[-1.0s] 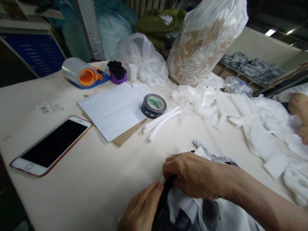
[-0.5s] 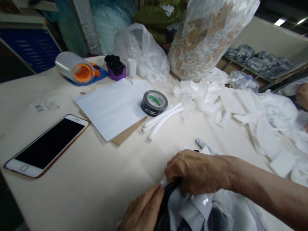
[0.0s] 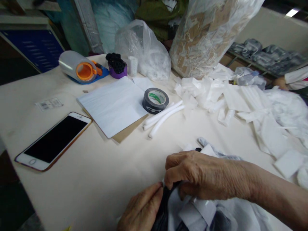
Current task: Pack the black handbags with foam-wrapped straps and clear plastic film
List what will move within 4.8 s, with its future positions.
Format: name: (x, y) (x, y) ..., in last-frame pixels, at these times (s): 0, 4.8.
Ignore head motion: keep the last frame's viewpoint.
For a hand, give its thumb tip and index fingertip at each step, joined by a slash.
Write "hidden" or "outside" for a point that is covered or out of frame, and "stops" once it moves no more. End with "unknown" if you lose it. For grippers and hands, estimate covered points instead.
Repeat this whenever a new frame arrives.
black handbag with foam-wrapped straps: (200, 209) (188, 187)
right hand: (182, 192)/(169, 192) outside/(161, 225)

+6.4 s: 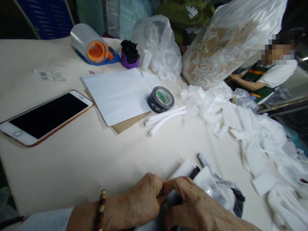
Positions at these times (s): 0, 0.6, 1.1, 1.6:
black handbag with foam-wrapped straps: (195, 199) (200, 194) (203, 190) (205, 192)
left hand: (168, 203)/(172, 209) (176, 183)/(173, 178) (191, 190)/(195, 190) unknown
right hand: outside (179, 214)/(176, 206) unknown

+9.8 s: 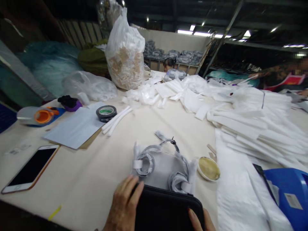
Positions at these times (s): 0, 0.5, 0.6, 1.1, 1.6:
black handbag with foam-wrapped straps: (165, 192) (158, 191) (159, 191) (160, 183) (159, 185)
left hand: (133, 199)/(142, 183) (172, 151)/(173, 152) (172, 151)/(172, 153) (171, 151)/(173, 155) (171, 153)/(173, 156)

